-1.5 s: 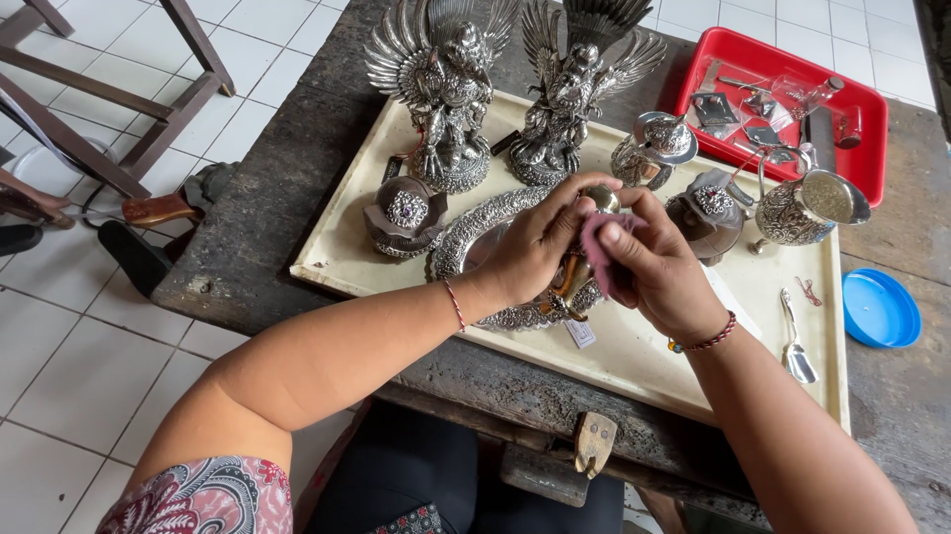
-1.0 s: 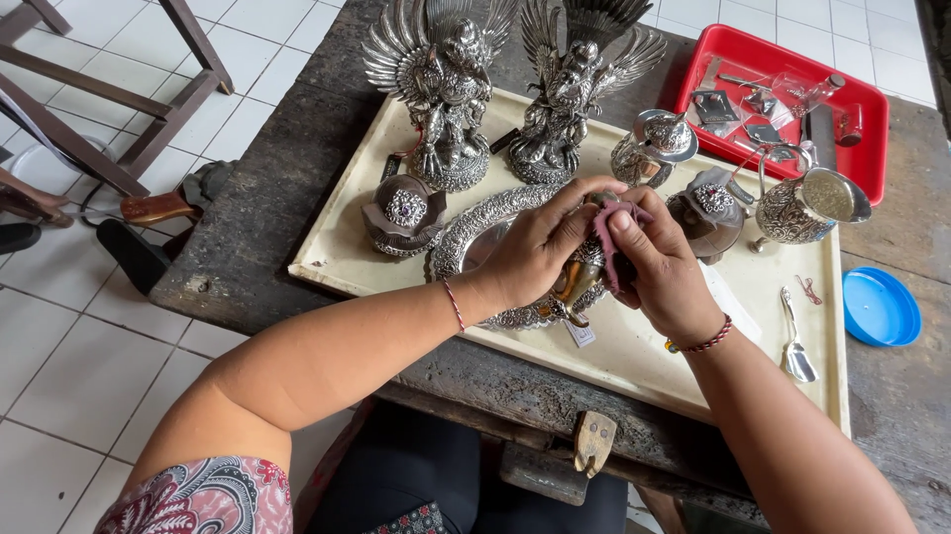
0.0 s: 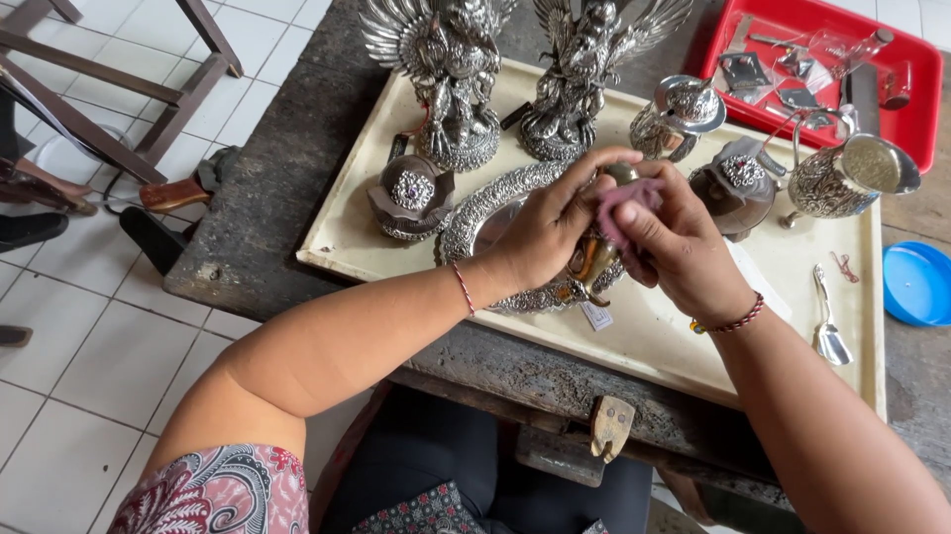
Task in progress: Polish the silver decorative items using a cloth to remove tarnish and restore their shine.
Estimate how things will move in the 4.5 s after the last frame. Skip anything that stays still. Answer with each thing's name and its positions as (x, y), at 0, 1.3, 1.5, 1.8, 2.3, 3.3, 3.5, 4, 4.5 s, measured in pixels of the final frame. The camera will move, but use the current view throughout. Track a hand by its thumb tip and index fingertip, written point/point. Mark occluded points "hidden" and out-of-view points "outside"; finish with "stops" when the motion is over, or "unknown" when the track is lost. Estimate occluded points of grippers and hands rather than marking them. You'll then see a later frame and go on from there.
gold and silver animal figurine: (605, 231) (597, 221) (593, 221) (590, 214) (593, 217) (589, 232) (588, 226) (584, 236) (580, 227)
maroon polishing cloth: (627, 211) (621, 221) (617, 230) (629, 227) (633, 232) (622, 214) (618, 232) (621, 221) (624, 227)
left hand: (609, 181)/(644, 150) (596, 169)/(634, 145) (597, 174)/(633, 150) (590, 166)/(631, 146) (586, 170)/(632, 145) (596, 175)/(634, 151) (587, 180)/(629, 171) (583, 190)/(621, 182) (567, 185)/(595, 170)
right hand: (620, 209)/(617, 187) (614, 222)/(612, 179) (615, 222)/(613, 179) (616, 223)/(610, 177) (618, 218)/(611, 177) (614, 217)/(614, 189) (606, 238)/(609, 195) (607, 223)/(610, 210) (608, 228)/(605, 225)

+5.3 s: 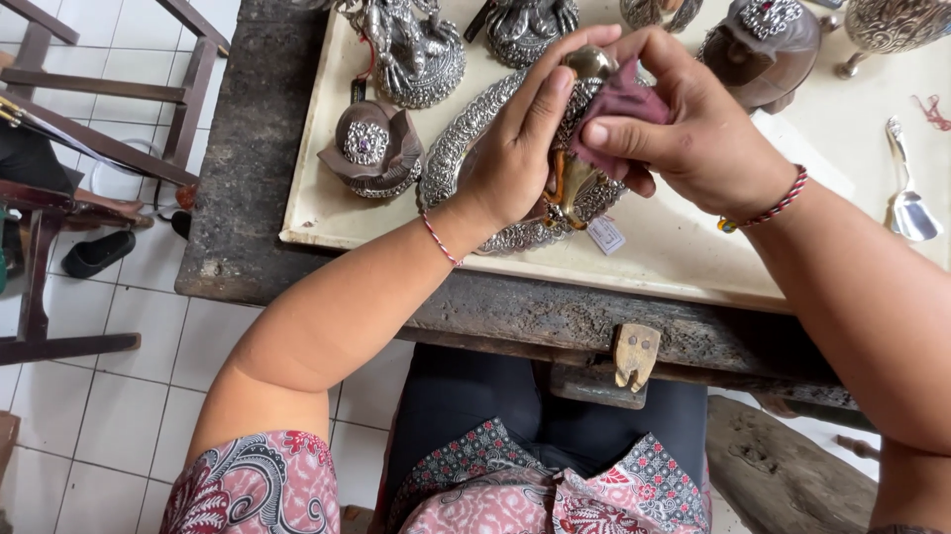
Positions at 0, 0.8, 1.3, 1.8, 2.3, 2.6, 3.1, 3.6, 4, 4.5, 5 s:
gold and silver animal figurine: (574, 131) (571, 115) (586, 123) (573, 113) (588, 75) (601, 65) (606, 53) (587, 64) (600, 70) (602, 73) (603, 64)
maroon polishing cloth: (621, 114) (618, 108) (629, 85) (623, 92) (622, 85) (637, 74) (670, 55) (631, 79) (642, 61) (637, 64) (643, 54)
left hand: (562, 73)/(613, 32) (554, 58)/(612, 27) (565, 67)/(616, 34) (560, 58)/(609, 19) (575, 70)/(583, 45) (571, 64)/(596, 1) (556, 55)/(583, 6) (548, 48)/(557, 33) (586, 84)/(581, 29) (616, 124)/(591, 20) (612, 126)/(586, 19)
right hand: (592, 125)/(620, 87) (591, 133)/(605, 70) (604, 89)/(605, 69) (592, 108)/(595, 59) (583, 115)/(623, 66) (582, 93)/(609, 60) (613, 68)/(626, 79) (581, 95)/(597, 88) (609, 57)/(602, 66) (601, 70)/(603, 51) (593, 80)/(608, 59)

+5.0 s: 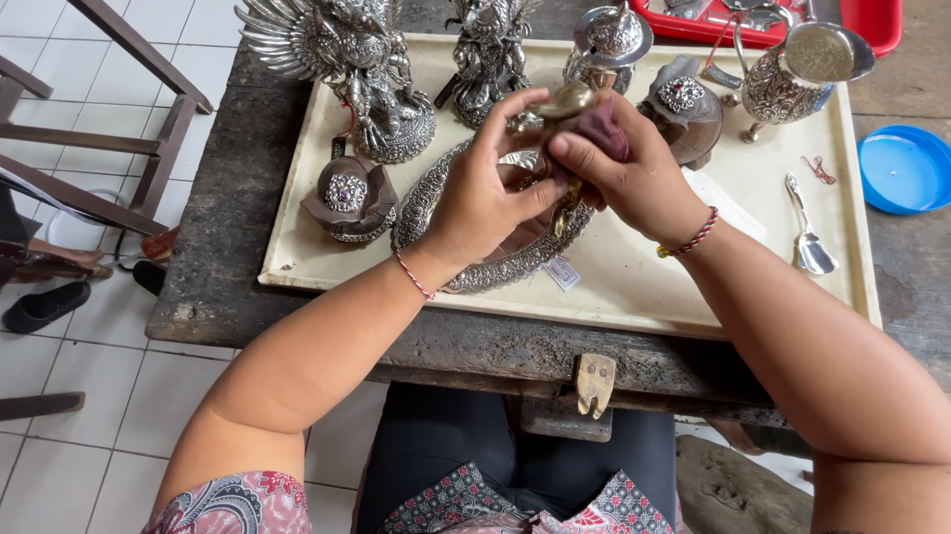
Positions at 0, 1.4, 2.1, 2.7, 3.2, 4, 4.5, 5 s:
gold and silver animal figurine: (560, 136) (555, 132) (550, 116) (523, 98) (524, 93) (527, 97) stops
maroon polishing cloth: (593, 129) (596, 137) (618, 122) (566, 151) (565, 156) (566, 168) (589, 152) (595, 149)
left hand: (571, 186)/(545, 101) (561, 180)/(536, 88) (536, 159)/(524, 85) (518, 141)/(484, 63) (523, 143)/(486, 63) (518, 134)/(502, 71) (510, 140)/(506, 80) (515, 144)/(503, 66)
right hand: (554, 149)/(565, 132) (570, 116)/(576, 135) (618, 122)/(612, 126) (547, 164)/(548, 172) (548, 177)/(560, 175) (550, 183)/(552, 179) (575, 169)/(574, 164) (587, 163)/(585, 167)

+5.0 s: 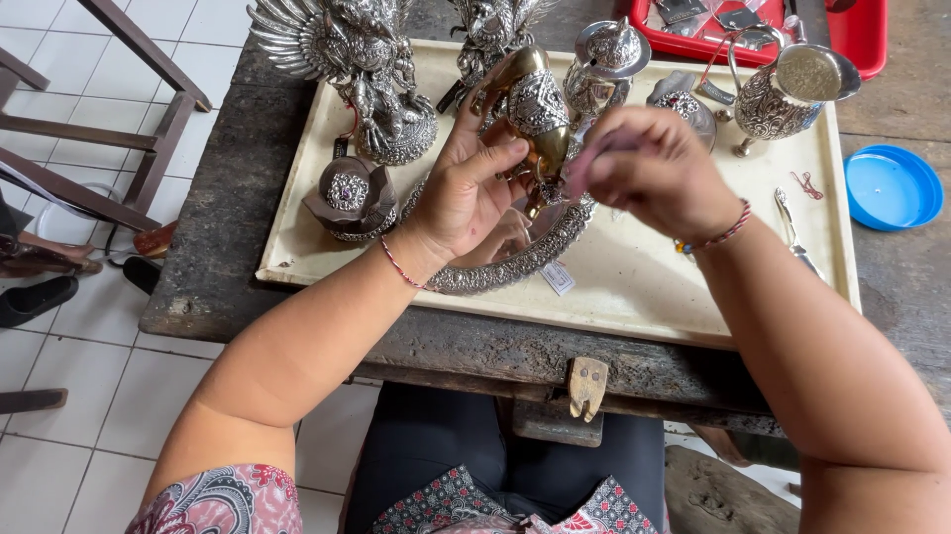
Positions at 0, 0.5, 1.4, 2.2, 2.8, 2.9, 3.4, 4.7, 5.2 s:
gold and silver animal figurine: (536, 108) (560, 128) (563, 149) (568, 167) (571, 146) (572, 178) (563, 176) (558, 140) (569, 146)
maroon polishing cloth: (602, 157) (595, 139) (578, 157) (597, 143) (591, 159) (593, 164) (593, 151) (569, 158) (564, 168)
left hand: (522, 150)/(512, 75) (552, 180)/(535, 84) (571, 207)/(561, 108) (577, 213)/(567, 113) (577, 203)/(566, 100) (584, 210)/(577, 110) (570, 202)/(560, 107) (570, 192)/(544, 106) (573, 203)/(554, 112)
right hand: (593, 171)/(591, 175) (578, 144)/(606, 128) (564, 154)/(585, 138) (582, 129)/(571, 110) (556, 177)/(576, 143) (556, 164)/(594, 159) (567, 160)/(561, 145) (570, 163)/(600, 129) (569, 165)/(568, 134)

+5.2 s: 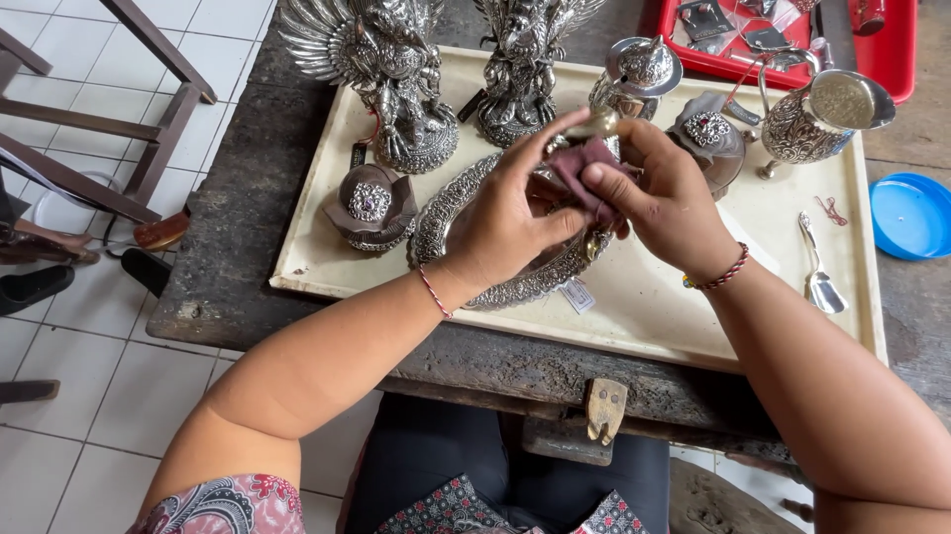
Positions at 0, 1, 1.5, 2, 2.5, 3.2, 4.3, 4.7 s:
maroon polishing cloth: (585, 175) (588, 173) (590, 173) (590, 164) (590, 167) (593, 173) (591, 175) (603, 190)
right hand: (592, 172)/(590, 141) (595, 172)/(597, 145) (595, 170)/(600, 139) (588, 161)/(600, 164) (586, 155)/(587, 159) (587, 164)/(588, 158) (594, 166)/(586, 170) (596, 186)/(588, 146)

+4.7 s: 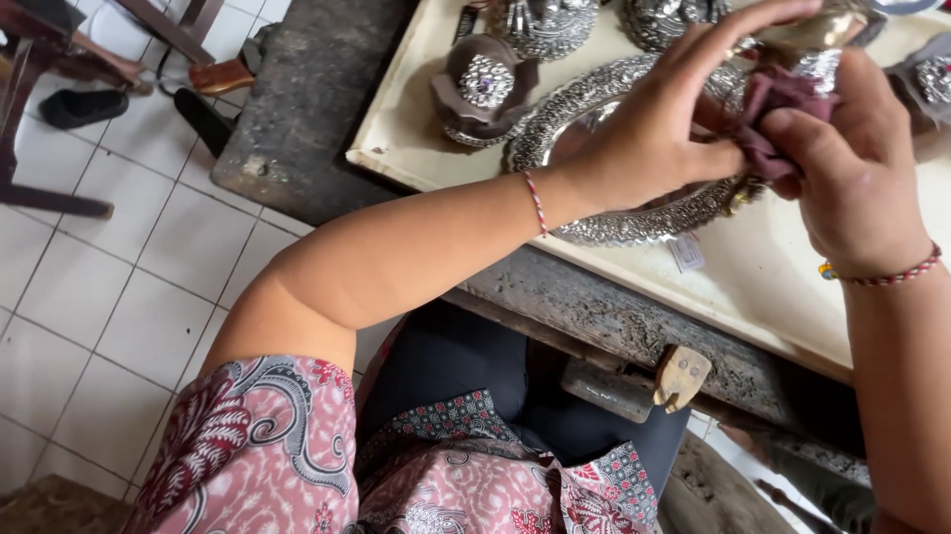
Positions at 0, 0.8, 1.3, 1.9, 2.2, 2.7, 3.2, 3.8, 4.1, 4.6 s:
gold and silver animal figurine: (805, 71) (783, 91) (784, 98) (804, 71) (793, 72) (775, 59) (772, 66) (771, 61) (750, 93) (750, 79)
maroon polishing cloth: (780, 119) (762, 116) (766, 126) (767, 102) (742, 113) (758, 108) (750, 100) (758, 108) (777, 84) (753, 88)
left hand: (782, 152)/(796, 6) (763, 149)/(803, 11) (746, 163)/(792, 34) (758, 146)/outside (743, 153)/outside (758, 143)/outside (741, 149)/(776, 9) (726, 137)/(771, 5) (753, 147)/outside (753, 135)/outside
right hand: (777, 111)/(783, 54) (774, 95)/(775, 72) (770, 109)/(757, 90) (777, 73)/(767, 70) (740, 97)/(764, 57) (776, 81)/(755, 86) (752, 91)/(756, 68) (762, 94)/(756, 84) (799, 53)/(765, 67) (757, 58)/(739, 70)

